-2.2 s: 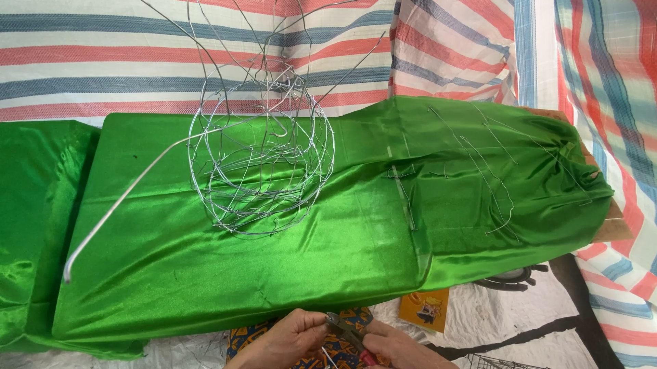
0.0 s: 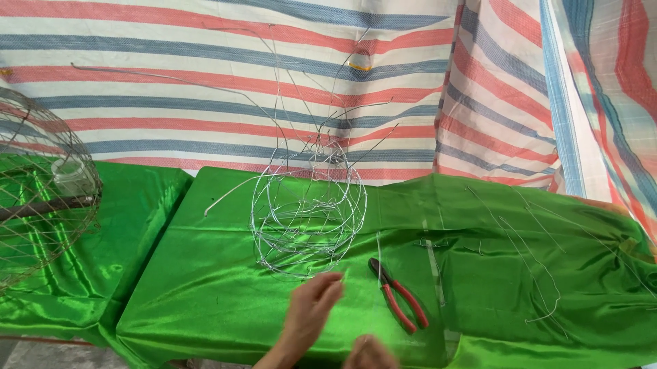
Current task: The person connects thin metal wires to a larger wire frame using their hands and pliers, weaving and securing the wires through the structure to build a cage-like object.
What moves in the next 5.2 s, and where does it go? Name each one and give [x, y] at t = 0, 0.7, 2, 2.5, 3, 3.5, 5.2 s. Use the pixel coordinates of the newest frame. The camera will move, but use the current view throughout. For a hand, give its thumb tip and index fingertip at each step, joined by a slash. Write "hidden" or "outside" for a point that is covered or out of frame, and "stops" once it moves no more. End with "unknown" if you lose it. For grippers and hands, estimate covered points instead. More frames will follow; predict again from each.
rounded silver wire frame: [308, 210] [308, 212] [334, 216] [310, 192] [285, 199] [277, 200] [289, 193]
thin wire piece with hooked end: [379, 269] [419, 264] [355, 232] [329, 248] [326, 263] [319, 260] [380, 246]
left hand: [334, 285]/[337, 271] [284, 249]/[247, 237] [261, 235]/[275, 247] [247, 228]/[259, 234] [231, 228]/[247, 244] [223, 229]/[243, 242] [242, 225]/[252, 236]
right hand: [376, 349]/[365, 337] [428, 310]/[414, 295] [365, 276]/[357, 260] [367, 283]/[356, 270] [365, 276]/[354, 262] [362, 274]/[349, 262] [390, 300]/[381, 294]

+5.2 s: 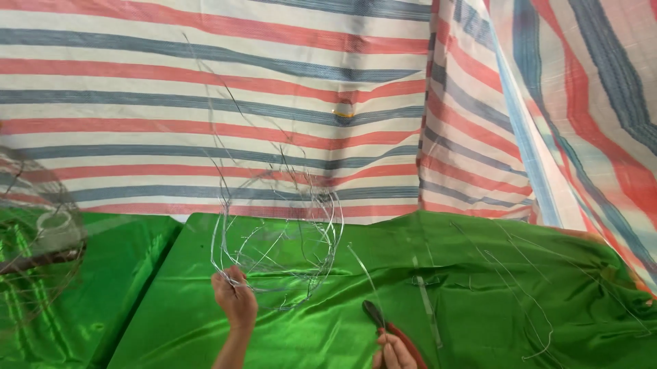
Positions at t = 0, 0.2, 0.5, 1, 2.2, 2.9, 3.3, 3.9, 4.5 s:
rounded silver wire frame: [279, 236] [293, 248] [285, 248] stops
red-handled pliers: [387, 328] [387, 328] [387, 328] [387, 328] [387, 342] [391, 323] [391, 321] [409, 324] [399, 334]
thin wire piece with hooked end: [371, 284] [360, 295] [345, 309] [312, 342] [347, 325] [349, 331] [348, 332] [352, 335] [346, 340]
left hand: [232, 269]/[242, 281] [246, 280]/[252, 283] [254, 291]/[231, 278] [307, 328]/[326, 330] [356, 342]/[362, 353] [359, 345]/[359, 365] [358, 346]/[359, 367] [354, 357]/outside [350, 356]/outside

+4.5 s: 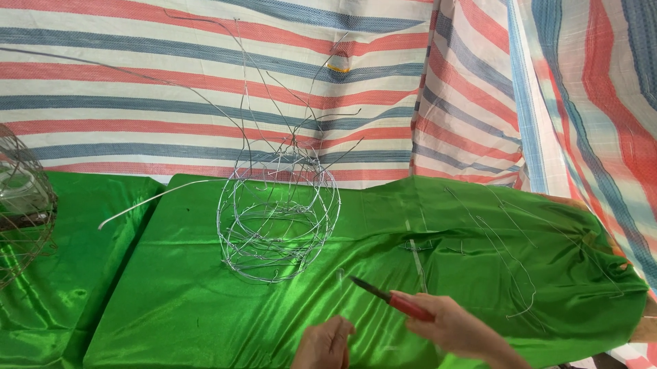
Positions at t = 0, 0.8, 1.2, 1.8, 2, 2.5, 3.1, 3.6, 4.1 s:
rounded silver wire frame: [279, 215] [279, 215] [279, 215] [276, 217] [276, 209] [305, 234] [326, 238] [321, 235] [308, 229]
thin wire piece with hooked end: [342, 306] [334, 293] [348, 287] [367, 278] [359, 271] [337, 233] [345, 237] [341, 239] [336, 237]
left hand: [347, 322]/[352, 337] [354, 307]/[358, 314] [267, 256]/[217, 232] [257, 214]/[250, 230] [229, 216]/[231, 239] [217, 248]/[219, 272] [208, 230]/[219, 241] [203, 224]/[218, 234] [194, 218]/[201, 244]

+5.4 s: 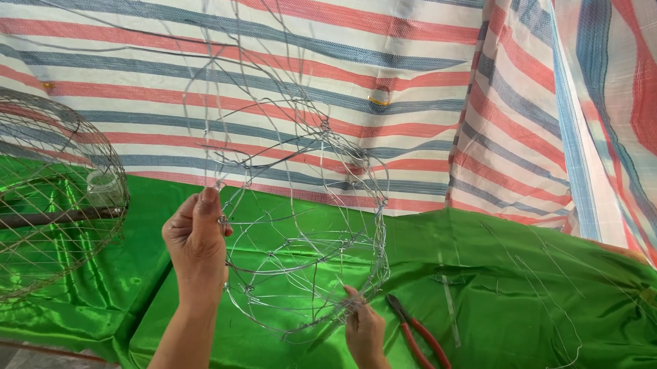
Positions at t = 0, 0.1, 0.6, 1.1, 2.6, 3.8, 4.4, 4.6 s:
rounded silver wire frame: [303, 228] [298, 227] [301, 233] [312, 240] [306, 237] [297, 235] [290, 236] [289, 237]
thin wire piece with hooked end: [340, 279] [336, 282] [348, 274] [344, 278] [334, 267] [335, 267] stops
left hand: [211, 192]/[213, 233] [198, 196]/[211, 226] [231, 219]/[232, 252] [237, 230]/[236, 261] [231, 245]/[236, 268] [195, 248]/[200, 276] [184, 250]/[194, 280] [186, 247]/[190, 281]
right hand: [351, 305]/[349, 289] [349, 310]/[346, 294] [355, 309]/[352, 291] [353, 304]/[351, 291] [346, 290]/[340, 285] stops

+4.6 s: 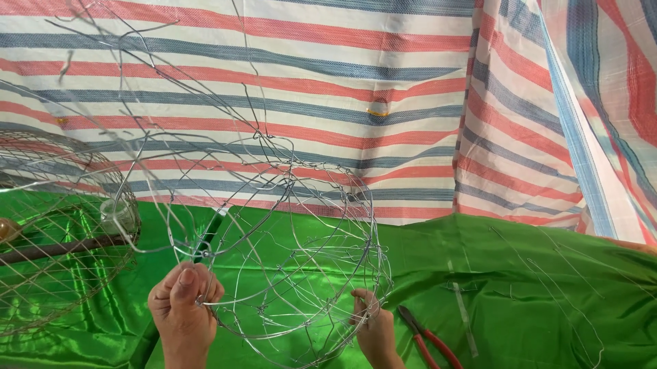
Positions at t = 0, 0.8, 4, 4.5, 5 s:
rounded silver wire frame: [289, 254] [266, 269] hidden hidden [216, 241]
left hand: [190, 271]/[195, 304] [146, 265]/[153, 303] unknown
right hand: [358, 302]/[353, 297] [375, 306]/[374, 293] [350, 261]/[343, 267] [362, 263]/[351, 266] [356, 252]/[350, 254]

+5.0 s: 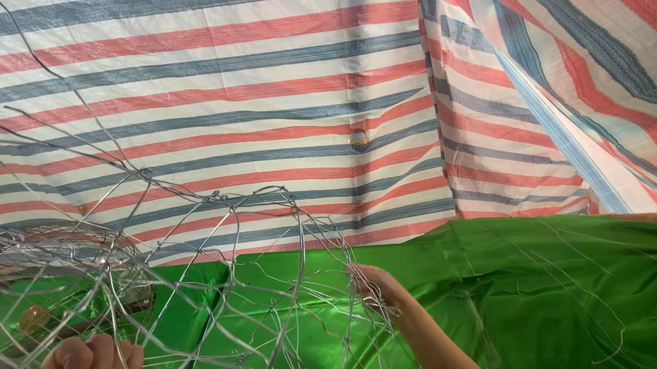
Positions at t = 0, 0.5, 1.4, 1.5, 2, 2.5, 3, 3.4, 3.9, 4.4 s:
rounded silver wire frame: [221, 287] [224, 297] [244, 297] [237, 299] [236, 283] [301, 273] [308, 275] [296, 275] [283, 285] [273, 278]
thin wire piece with hooked end: hidden hidden [336, 297] [329, 294] [473, 158] [437, 217] [400, 277] [397, 284] [387, 295] outside
left hand: [63, 357]/outside [106, 364]/outside outside outside outside [153, 305]/[187, 325] [176, 312]/[209, 334] [155, 322]/[195, 336] [155, 330]/[189, 342] [202, 314]/[217, 326]
right hand: [352, 274]/[347, 277] [366, 274]/[360, 273] [344, 295]/[336, 291] [334, 288]/[328, 287] [512, 181]/[503, 159] [422, 272]/[419, 262] [395, 284]/[393, 276] [397, 293]/[394, 284] [390, 310]/[383, 300] [401, 346]/[398, 353]

